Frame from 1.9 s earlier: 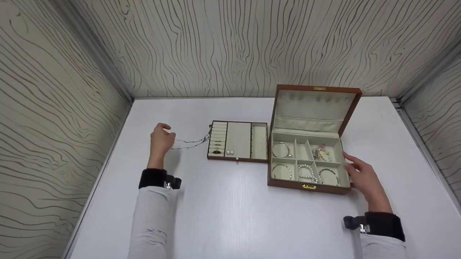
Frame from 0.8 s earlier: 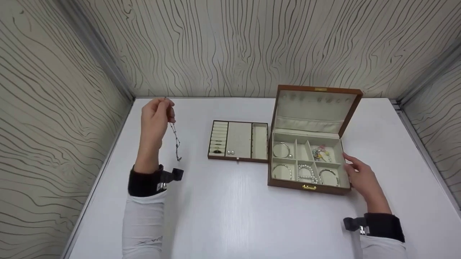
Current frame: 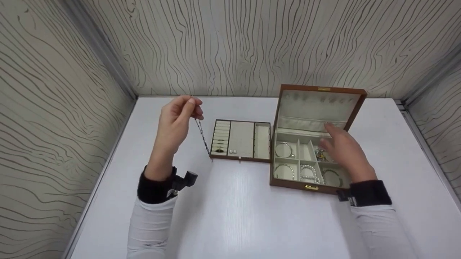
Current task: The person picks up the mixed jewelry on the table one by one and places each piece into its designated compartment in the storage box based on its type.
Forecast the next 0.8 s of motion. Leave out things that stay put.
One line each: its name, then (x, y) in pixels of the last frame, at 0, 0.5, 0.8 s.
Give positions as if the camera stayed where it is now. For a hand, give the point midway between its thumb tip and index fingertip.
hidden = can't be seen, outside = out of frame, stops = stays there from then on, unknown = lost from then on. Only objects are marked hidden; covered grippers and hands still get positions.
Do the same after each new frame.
thin chain necklace: (204, 139) (223, 140) (234, 140)
left hand: (204, 109) (230, 119) (241, 119)

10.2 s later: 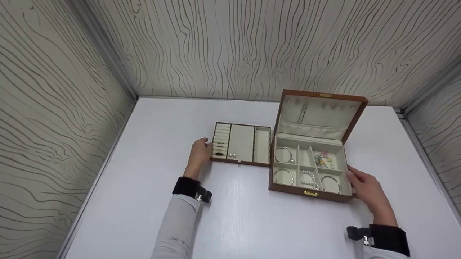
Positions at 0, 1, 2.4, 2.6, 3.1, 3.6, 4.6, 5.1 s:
cream-lined jewelry tray: (241, 144) (241, 144) (233, 147) (232, 147) (230, 149) (222, 145) (285, 163) (306, 167)
left hand: (215, 147) (217, 152) (209, 152) (208, 151) (207, 154) (197, 155) (252, 165) (274, 170)
right hand: (352, 174) (352, 174) (351, 174) (352, 174) (351, 174) (351, 174) (357, 170) (356, 166)

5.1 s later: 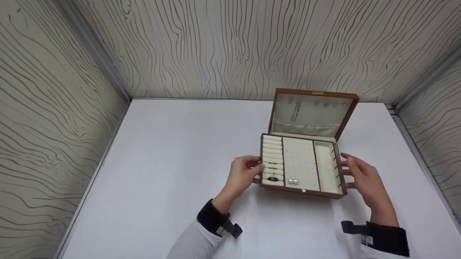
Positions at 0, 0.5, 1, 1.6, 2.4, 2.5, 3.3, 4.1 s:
left hand: (269, 168) (277, 168) stops
right hand: (350, 162) (345, 170) (348, 170) (346, 167) (344, 169) (343, 169) (345, 157) (354, 111)

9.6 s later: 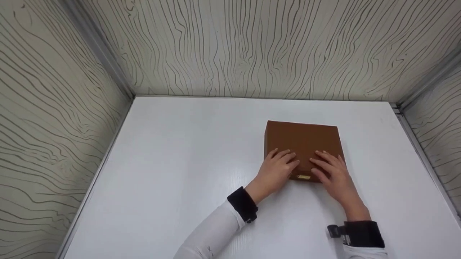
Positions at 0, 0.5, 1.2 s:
brown hinged jewelry box: (304, 151) (303, 152) (298, 144)
left hand: (300, 172) (284, 166) (280, 160)
right hand: (317, 171) (335, 163) (329, 154)

